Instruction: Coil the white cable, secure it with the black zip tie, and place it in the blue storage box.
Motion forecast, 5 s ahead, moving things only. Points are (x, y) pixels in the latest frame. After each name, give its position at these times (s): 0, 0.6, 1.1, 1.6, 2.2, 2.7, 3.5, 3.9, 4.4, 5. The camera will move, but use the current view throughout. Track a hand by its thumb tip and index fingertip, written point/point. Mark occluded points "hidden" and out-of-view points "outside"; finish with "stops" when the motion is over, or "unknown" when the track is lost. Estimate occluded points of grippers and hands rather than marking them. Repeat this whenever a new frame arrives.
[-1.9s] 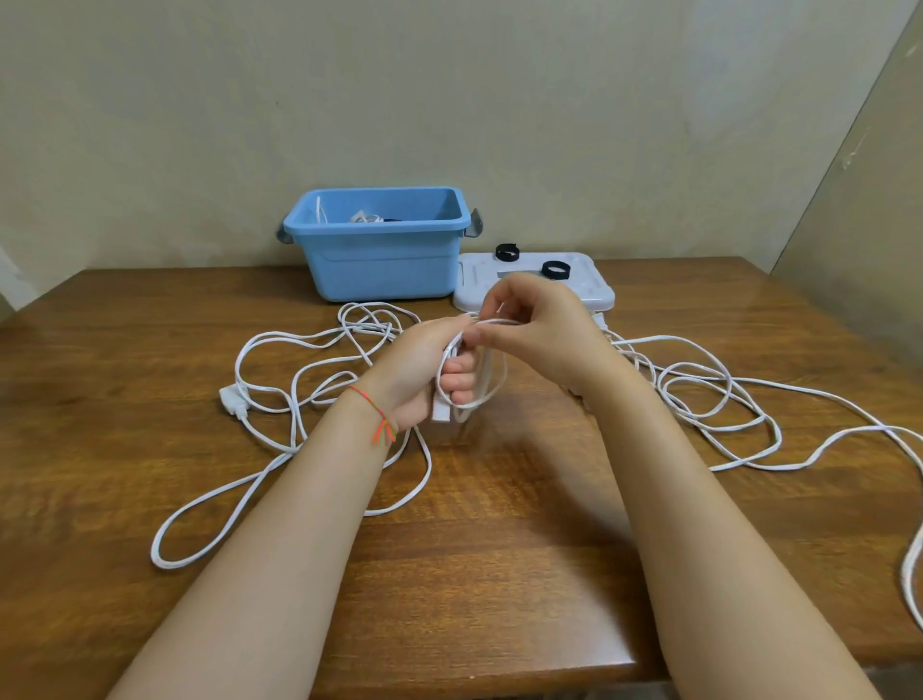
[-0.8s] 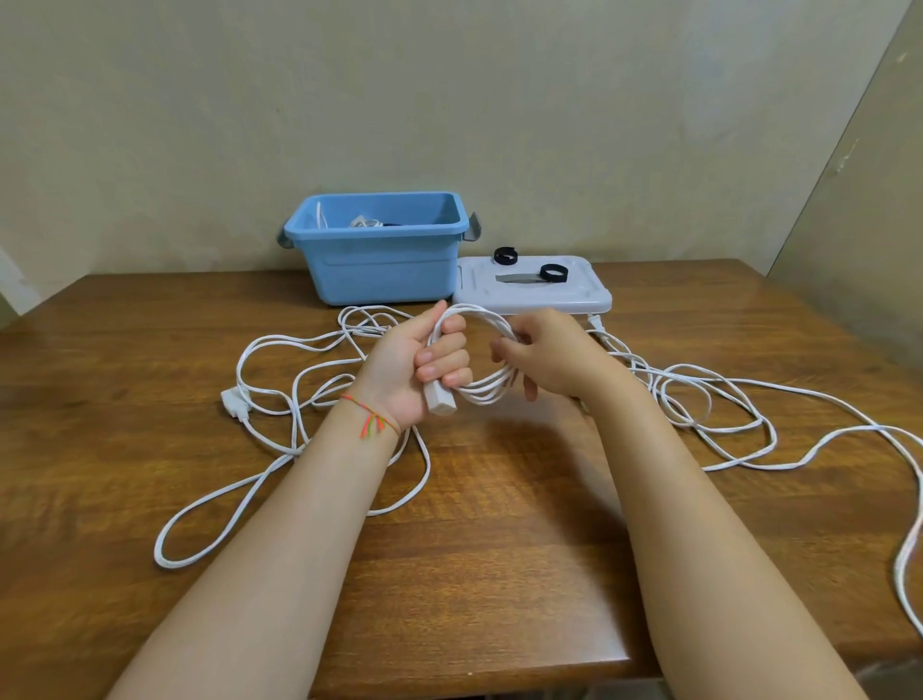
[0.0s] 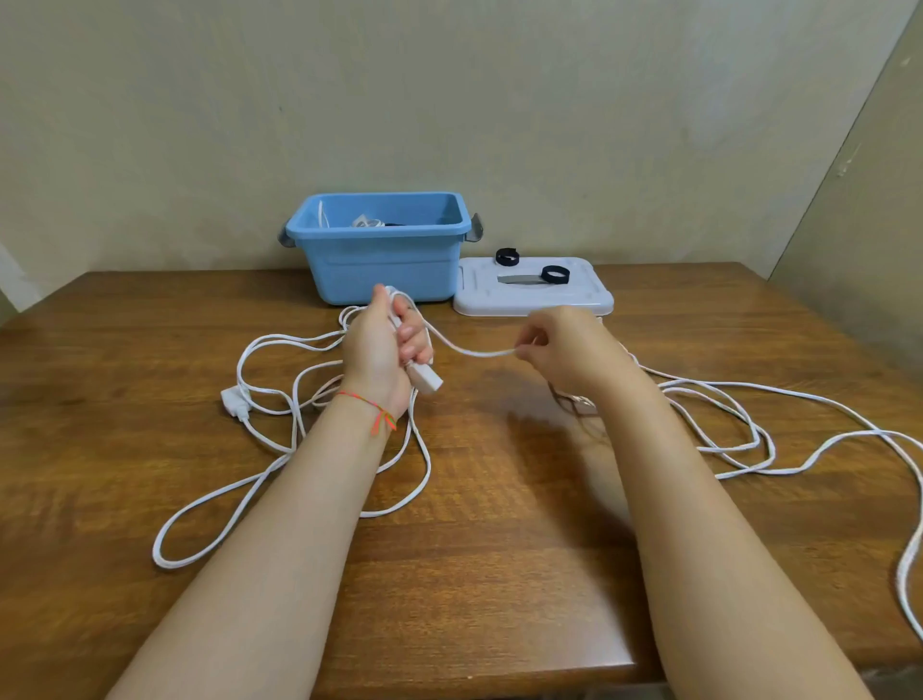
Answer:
white power cable: (427, 361) (476, 398) (441, 354) (440, 289) (460, 305) (483, 405) (466, 387) (489, 397) (442, 358) (462, 372)
left hand: (380, 286)/(405, 311) (470, 308)/(478, 348) (372, 303)/(383, 327) (442, 293)/(463, 323) (468, 309)/(468, 344) (479, 318)/(478, 350) (437, 309)/(454, 329) (468, 318)/(476, 345) (398, 300)/(392, 324) (430, 311)/(415, 334)
right hand: (520, 347)/(517, 351) (498, 329)/(485, 316) (518, 325)/(526, 325) (463, 374)/(458, 376) (466, 355)/(470, 363) (487, 320)/(483, 313) (463, 335)/(476, 319) (500, 294)/(501, 304) (546, 319)/(541, 306) (553, 365)/(554, 367)

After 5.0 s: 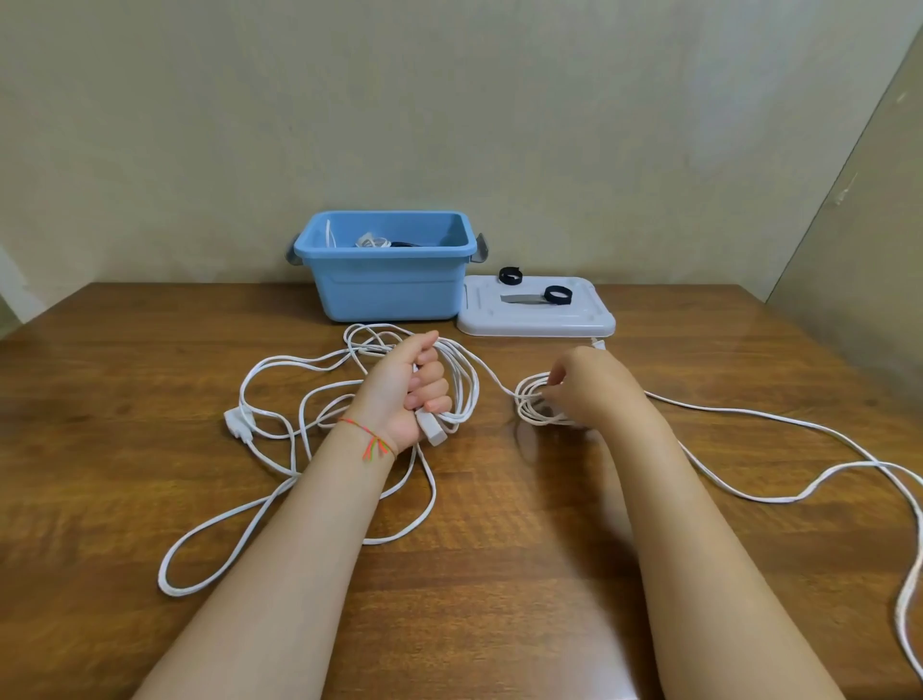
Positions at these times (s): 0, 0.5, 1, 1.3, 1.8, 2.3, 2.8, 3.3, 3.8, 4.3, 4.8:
white power cable: (467, 395) (458, 388) (437, 377) (420, 360) (489, 329) (443, 345) (497, 332) (431, 301) (485, 395) (421, 347) (496, 370)
left hand: (437, 335)/(423, 359) (417, 324)/(416, 353) (394, 330)/(400, 353) (372, 311)/(374, 332) (442, 242)/(418, 274) (412, 246)/(426, 274) (513, 304)/(500, 332) (467, 303)/(447, 332) (478, 310)/(438, 343) (380, 300)/(382, 327) (452, 295)/(433, 325)
right hand: (556, 388)/(557, 390) (536, 357)/(535, 373) (551, 311)/(546, 319) (571, 332)/(568, 335) (511, 277)/(510, 291) (516, 363)/(515, 368) (500, 338)/(504, 335) (601, 310)/(605, 286) (487, 334)/(502, 338) (611, 312)/(617, 305) (500, 290)/(508, 331)

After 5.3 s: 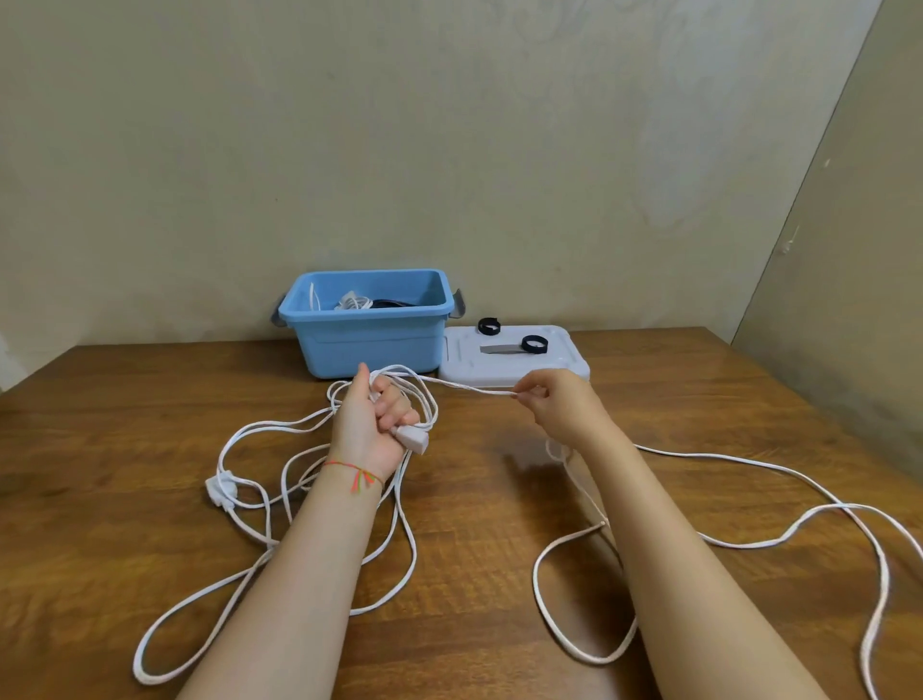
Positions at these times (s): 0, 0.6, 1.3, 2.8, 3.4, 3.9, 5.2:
white power cable: (427, 404) (425, 375) (437, 410) (405, 368) (422, 364) (376, 356) (431, 452)
left hand: (373, 363)/(385, 387) (437, 375)/(462, 399) (470, 420)/(455, 434) (412, 370)/(409, 385) (446, 373)/(428, 389) (407, 358)/(395, 377) (472, 357)/(470, 394)
right hand: (521, 394)/(511, 395) (460, 429)/(447, 429) (472, 414)/(467, 409) (501, 381)/(507, 396) (503, 311)/(481, 315) (543, 284)/(528, 324) (441, 401)/(444, 394)

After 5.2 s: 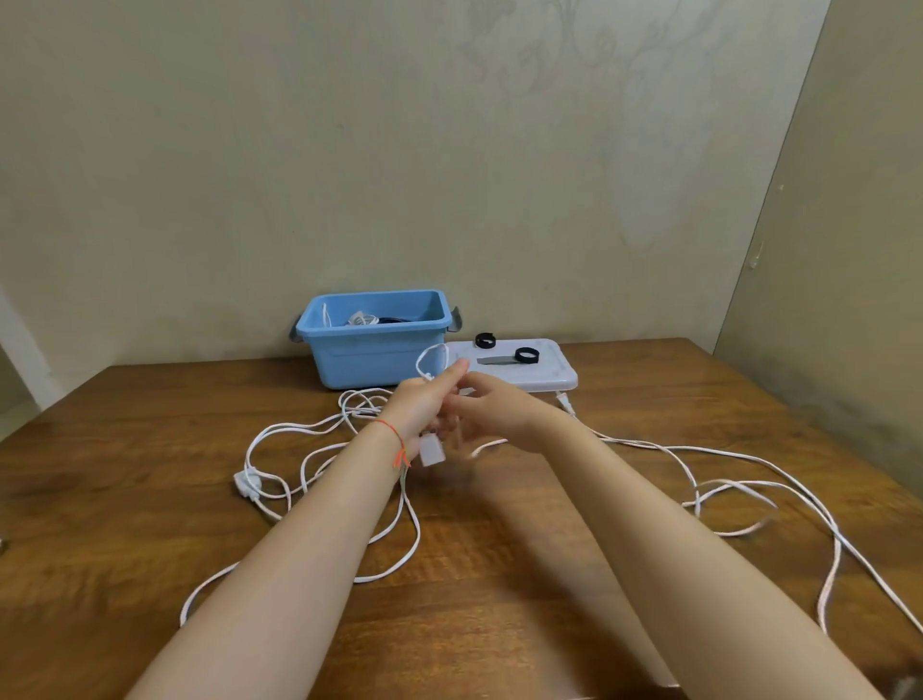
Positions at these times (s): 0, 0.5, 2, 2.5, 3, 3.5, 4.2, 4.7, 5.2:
white power cable: (431, 445) (421, 386) (452, 440) (397, 421) (396, 417) (429, 428) (442, 431) (460, 454) (424, 430)
left hand: (465, 361)/(465, 395) (444, 378)/(417, 408) (405, 388)/(405, 407) (337, 395)/(348, 404) (385, 374)/(410, 385) (439, 397)/(444, 421) (469, 435)/(458, 452) (426, 399)/(434, 421) (369, 403)/(376, 408)
right hand: (439, 398)/(442, 394) (497, 395)/(502, 400) (460, 401)/(460, 409) (486, 417)/(492, 418) (441, 435)/(435, 438) (442, 415)/(433, 415) (449, 395)/(442, 387) (460, 404)/(457, 414) (464, 437)/(460, 444)

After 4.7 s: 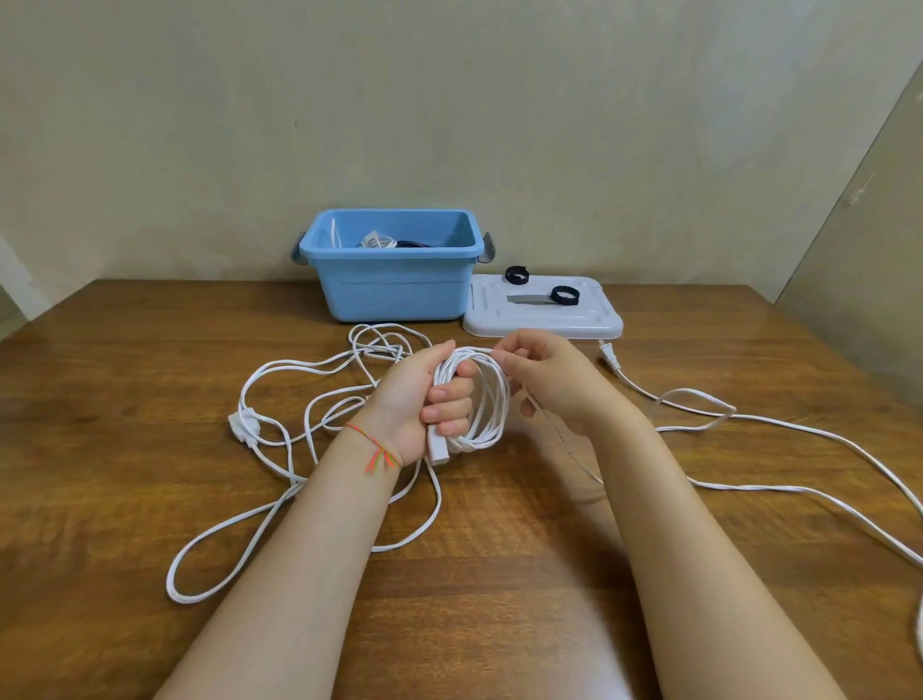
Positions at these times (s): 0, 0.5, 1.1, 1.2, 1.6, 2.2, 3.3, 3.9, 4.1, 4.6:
white power cable: (492, 411) (450, 380) (442, 375) (438, 375) (435, 376) (423, 349) (470, 372) (508, 432) (502, 443) (440, 382)
left hand: (455, 344)/(465, 373) (386, 343)/(394, 352) (378, 346)/(386, 352) (374, 347)/(383, 353) (369, 350)/(382, 355) (402, 302)/(433, 335) (488, 342)/(476, 389) (470, 344)/(481, 373) (470, 341)/(470, 381) (386, 328)/(397, 359)
right hand: (495, 351)/(490, 363) (498, 390)/(492, 398) (513, 373)/(512, 385) (518, 383)/(520, 387) (536, 348)/(539, 358) (448, 409)/(471, 422) (481, 337)/(492, 350) (487, 311)/(498, 374) (472, 325)/(495, 384) (532, 366)/(536, 377)

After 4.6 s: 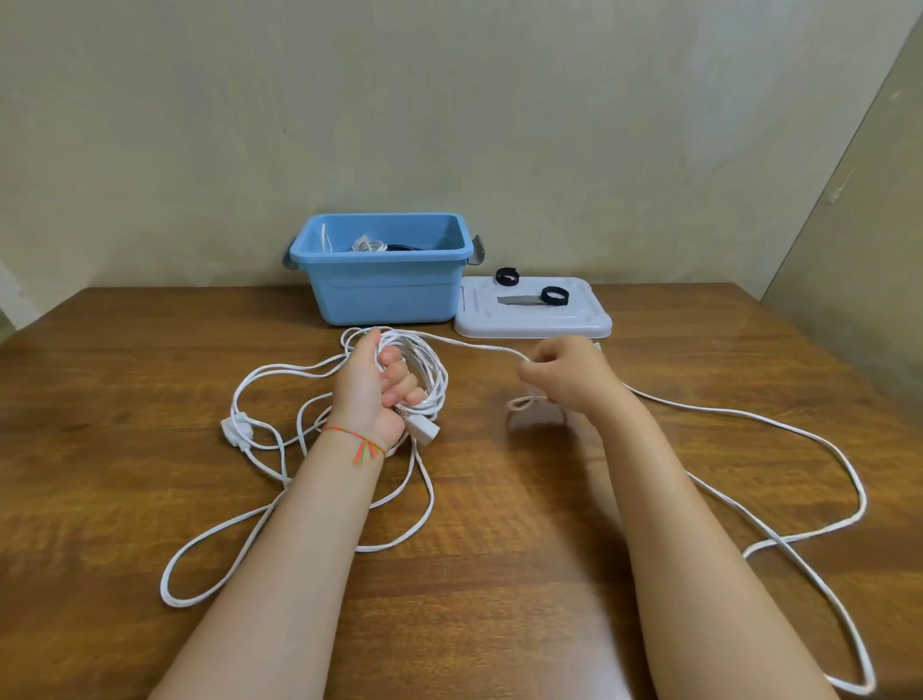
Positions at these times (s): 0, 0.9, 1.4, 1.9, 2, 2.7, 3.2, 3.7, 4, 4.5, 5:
white power cable: (431, 382) (437, 372) (424, 352) (445, 386) (453, 387) (491, 436) (497, 417) (474, 386) (464, 381) (471, 394) (443, 390)
left hand: (377, 330)/(388, 360) (375, 329)/(385, 360) (359, 307)/(394, 342) (457, 344)/(466, 381) (466, 349)/(470, 383) (469, 342)/(469, 377) (476, 370)/(482, 375) (435, 358)/(441, 365) (423, 351)/(432, 355) (436, 360)/(436, 367) (406, 350)/(402, 357)
right hand: (522, 365)/(525, 376) (547, 330)/(549, 349) (521, 392)/(523, 393) (475, 346)/(474, 372) (473, 334)/(472, 358) (468, 348)/(471, 383) (488, 334)/(491, 358) (536, 352)/(533, 358) (542, 344)/(544, 356) (581, 338)/(583, 324) (524, 362)/(542, 387)

